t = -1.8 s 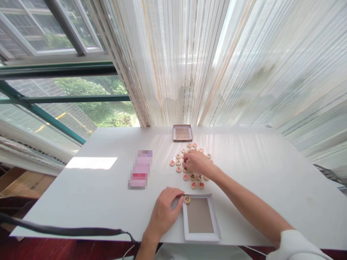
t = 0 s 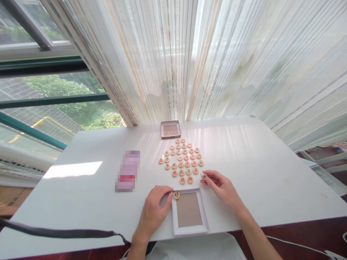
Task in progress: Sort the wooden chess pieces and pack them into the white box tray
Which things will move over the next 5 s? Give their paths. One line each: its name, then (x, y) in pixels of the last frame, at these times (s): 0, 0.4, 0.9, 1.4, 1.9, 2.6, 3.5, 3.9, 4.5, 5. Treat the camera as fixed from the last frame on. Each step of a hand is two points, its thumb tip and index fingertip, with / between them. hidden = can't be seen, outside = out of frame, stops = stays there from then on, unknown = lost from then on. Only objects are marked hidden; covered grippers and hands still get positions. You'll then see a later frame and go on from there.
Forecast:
round wooden chess piece, black 士 character: (203, 176) (205, 176) (204, 176) (203, 178) (204, 179) (204, 177) (193, 194) (188, 197) (188, 192) (185, 195)
right hand: (206, 178)/(203, 173) (206, 179)/(202, 172) (204, 180)/(203, 174) (203, 182)/(203, 175) (203, 182)/(202, 179) (207, 176)/(202, 173) (195, 196)/(190, 194) (189, 201)/(185, 203) (191, 196)/(187, 194) (190, 199)/(181, 198)

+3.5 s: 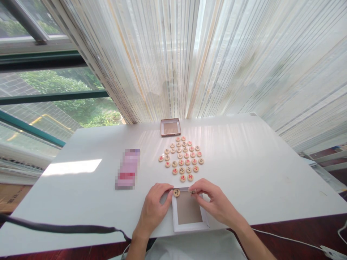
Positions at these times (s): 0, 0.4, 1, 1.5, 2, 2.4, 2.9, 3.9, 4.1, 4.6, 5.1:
round wooden chess piece, black 士 character: (194, 191) (189, 194) (189, 190) (185, 193) stops
right hand: (196, 193)/(190, 192) (190, 198)/(186, 201) (191, 193)/(187, 192) (190, 197)/(182, 196) (187, 195)/(185, 198) (189, 192)/(187, 197) (186, 196)/(186, 199) (190, 190)/(189, 192) (200, 170)/(197, 169) (205, 153)/(194, 148) (206, 149)/(202, 147)

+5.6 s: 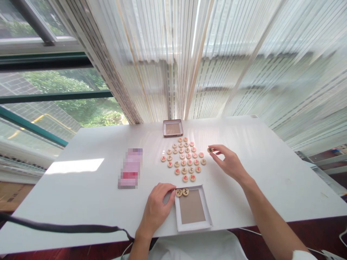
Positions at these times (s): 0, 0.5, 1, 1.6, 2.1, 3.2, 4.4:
round wooden chess piece, black 象 character: (210, 149) (213, 168) (208, 178) (207, 178) (207, 178) (186, 193) (175, 186)
left hand: (173, 192)/(176, 189) (174, 192)/(176, 189) (174, 192)/(177, 188) (174, 192)/(177, 189) (174, 192)/(177, 188) (184, 197)/(185, 189) (177, 191)/(174, 181)
right hand: (212, 153)/(209, 148) (214, 173)/(211, 166) (207, 181)/(204, 175) (207, 182)/(203, 175) (208, 181)/(203, 176) (196, 190)/(194, 193) (194, 198)/(191, 190)

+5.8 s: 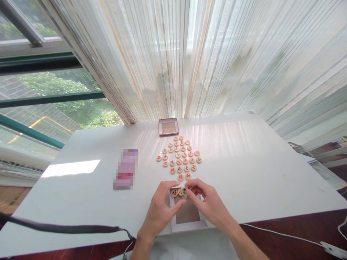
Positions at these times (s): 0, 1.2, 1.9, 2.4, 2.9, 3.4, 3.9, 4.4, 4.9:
right hand: (189, 190)/(185, 188) (194, 190)/(191, 187) (194, 192)/(189, 191) (193, 193)/(190, 193) (194, 191)/(191, 194) (195, 195)/(192, 196) (194, 194)/(189, 195) stops

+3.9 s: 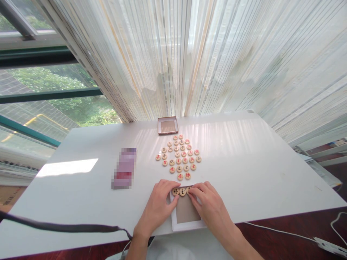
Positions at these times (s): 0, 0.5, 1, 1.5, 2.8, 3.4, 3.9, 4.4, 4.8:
round wooden chess piece, black 馬 character: (170, 144) (170, 144) (170, 144) (170, 144) (170, 144) (166, 142) (164, 141) (182, 163) (172, 193)
left hand: (176, 196)/(182, 186) (180, 194)/(184, 187) (181, 194)/(183, 187) (179, 191)/(182, 183) (170, 141)/(170, 139) (168, 141)/(168, 140) (166, 141)/(166, 139) (181, 164)/(181, 156) (173, 192)/(173, 183)
right hand: (193, 193)/(188, 194) (192, 192)/(188, 193) (192, 193)/(187, 193) (202, 184)/(198, 182) (208, 177)/(205, 176) (208, 177)/(205, 178) (208, 177)/(206, 179) (209, 177)/(206, 176) (209, 182)/(206, 181)

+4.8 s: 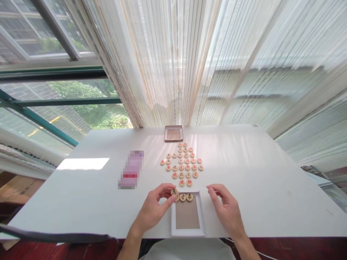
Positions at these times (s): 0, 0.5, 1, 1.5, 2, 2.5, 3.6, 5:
round wooden chess piece, black 馬 character: (174, 192) (181, 203) (185, 205) (208, 189) (208, 197) (207, 199) hidden (178, 205)
left hand: (175, 196)/(176, 188) (183, 208)/(184, 197) (185, 211)/(185, 199) (171, 198)/(173, 191) (173, 198)/(174, 192) (172, 197)/(174, 193) (171, 198)/(174, 192) (180, 207)/(181, 197)
right hand: (210, 190)/(207, 189) (189, 206)/(183, 203) (190, 204)/(186, 201) (206, 191)/(204, 183) (205, 195)/(202, 186) (205, 193)/(202, 184) (207, 196)/(201, 192) (204, 199)/(201, 196)

